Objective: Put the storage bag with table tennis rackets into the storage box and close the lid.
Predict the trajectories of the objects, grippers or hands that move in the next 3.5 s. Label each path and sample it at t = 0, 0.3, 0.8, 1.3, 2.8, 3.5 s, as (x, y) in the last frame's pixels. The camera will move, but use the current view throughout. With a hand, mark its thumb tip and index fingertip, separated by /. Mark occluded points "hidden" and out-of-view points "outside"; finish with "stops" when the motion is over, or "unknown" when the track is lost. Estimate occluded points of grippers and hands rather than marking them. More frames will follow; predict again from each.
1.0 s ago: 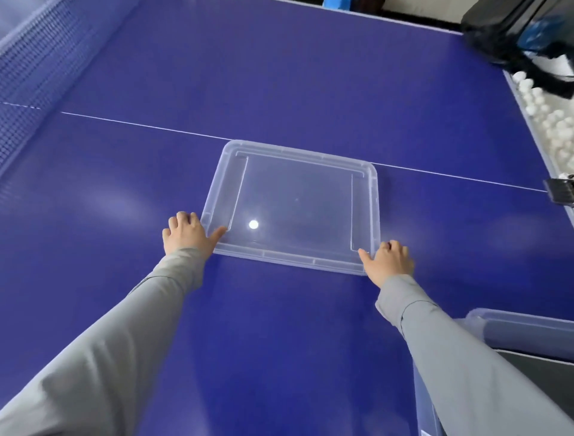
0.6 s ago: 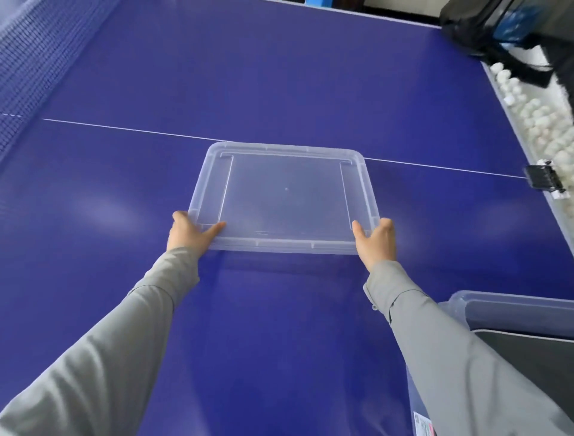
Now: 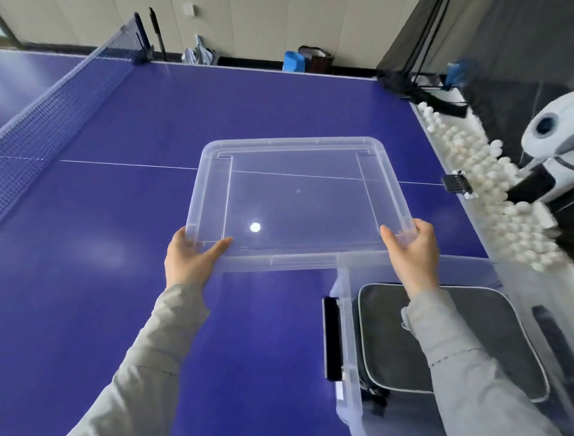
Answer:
clear plastic storage box lid: (300, 200) (412, 272) (458, 342) (452, 341) stops
left hand: (228, 236)/(200, 227) (354, 333)/(319, 317) (406, 420)/(358, 381) (381, 388)/(318, 363) (374, 358)/(341, 344) (432, 355)/(399, 312)
right hand: (385, 225)/(407, 221) (540, 321)/(566, 310) outside outside (556, 360)/outside (540, 352)/(558, 327)

